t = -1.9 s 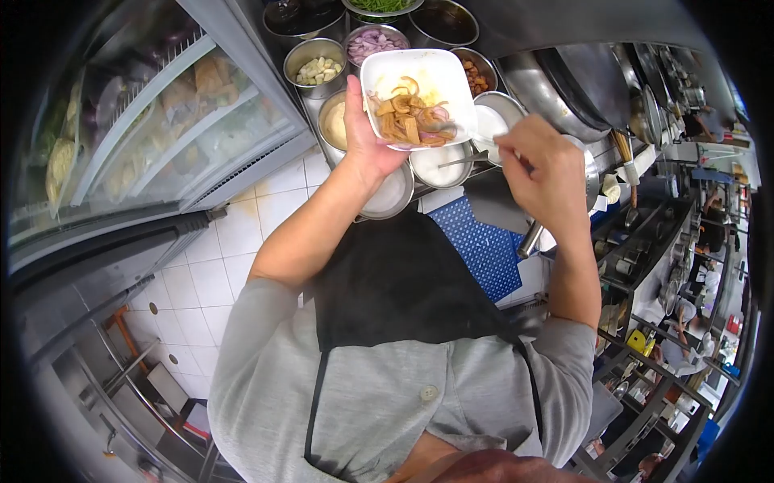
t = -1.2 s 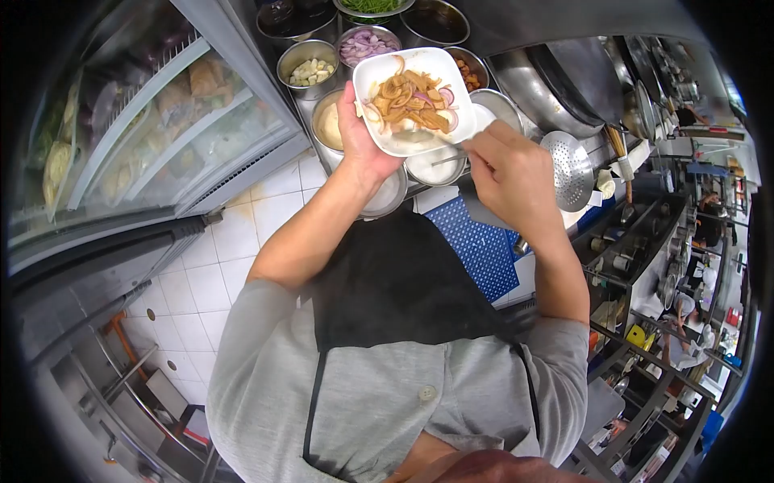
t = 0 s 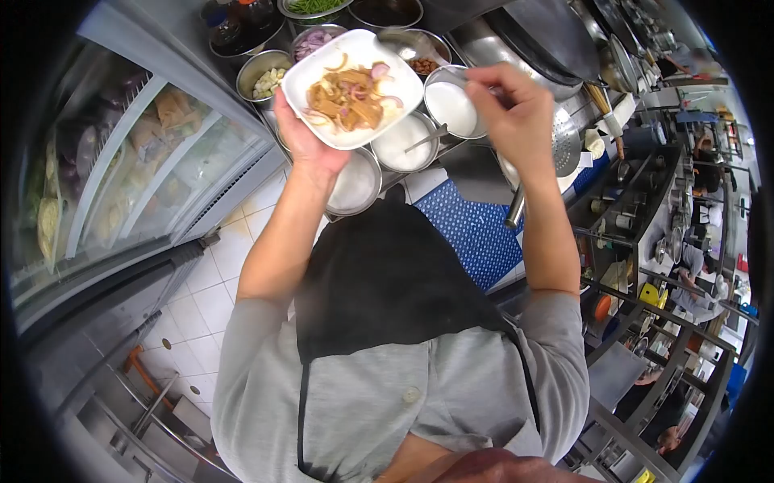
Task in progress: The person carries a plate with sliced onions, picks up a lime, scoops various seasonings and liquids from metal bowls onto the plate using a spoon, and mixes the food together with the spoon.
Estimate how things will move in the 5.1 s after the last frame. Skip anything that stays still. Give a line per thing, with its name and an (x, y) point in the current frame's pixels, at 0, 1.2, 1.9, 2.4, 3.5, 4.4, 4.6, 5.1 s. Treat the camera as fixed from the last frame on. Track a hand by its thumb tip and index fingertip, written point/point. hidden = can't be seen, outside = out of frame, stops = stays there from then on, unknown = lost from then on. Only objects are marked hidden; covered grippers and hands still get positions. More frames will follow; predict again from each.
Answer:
white square plate with food and sliced onions: (352, 89) (318, 91) (326, 96) (343, 97) (359, 93) (370, 96) (379, 96) (474, 120)
metal spoon: (433, 63) (349, 95) (354, 112) (355, 84) (398, 106) (387, 107) (409, 81) (553, 162)
left hand: (278, 87)/(329, 60) (243, 104)/(292, 67) (253, 104)/(305, 67) (275, 98)/(328, 67) (296, 93)/(345, 68) (308, 91)/(356, 68) (314, 86)/(364, 65) (423, 72)/(467, 73)
right hand: (475, 89)/(470, 77) (396, 89)/(391, 81) (384, 116)/(386, 109) (403, 92)/(402, 90) (419, 118)/(420, 113) (439, 120)/(434, 116) (453, 112)/(449, 106) (567, 199)/(573, 195)

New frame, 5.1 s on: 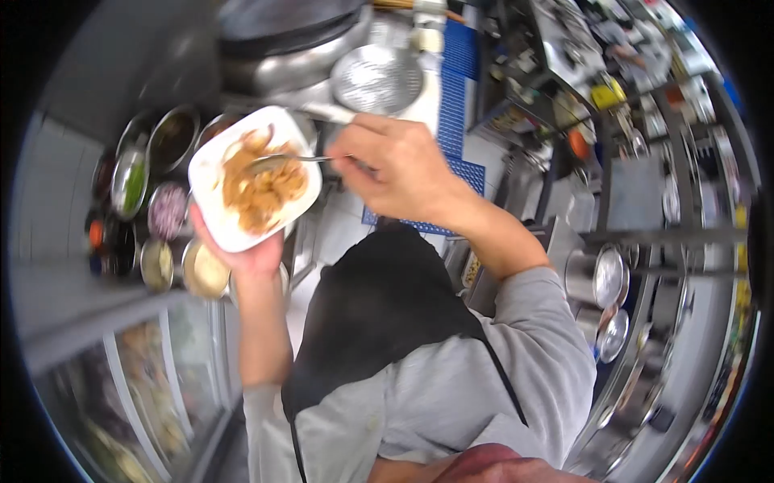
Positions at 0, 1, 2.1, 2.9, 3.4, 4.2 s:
white square plate with food and sliced onions: (255, 179) (547, 72) (529, 22) stops
metal spoon: (296, 158) (573, 75) (545, 28) stops
left hand: (190, 205)/(221, 157) (524, 47)/(540, 53) (510, 6)/(522, 11) (514, 14)/(525, 17) (510, 13)/(520, 18) (508, 10)/(520, 16)
right hand: (346, 159)/(343, 153) (586, 88)/(586, 85) (564, 38)/(563, 36) (561, 36)/(562, 34) stops

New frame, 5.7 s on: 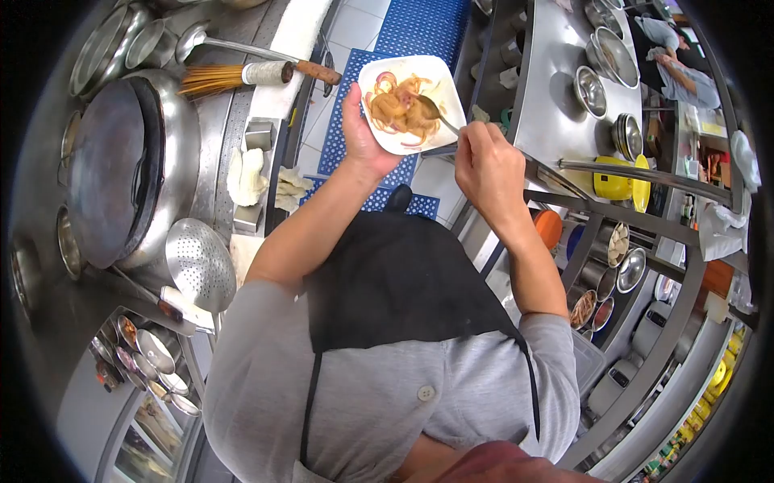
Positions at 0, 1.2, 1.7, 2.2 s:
white square plate with food and sliced onions: (411, 104) (406, 108) (405, 115) (399, 120)
metal spoon: (441, 118) (436, 137) (435, 150) (445, 121)
left hand: (351, 84)/(405, 71) (349, 87)/(402, 76) (350, 91)/(401, 80) (339, 94)/(389, 88)
right hand: (471, 141)/(474, 137) (477, 161)/(479, 157) (478, 169)/(478, 164) (473, 144)/(472, 138)

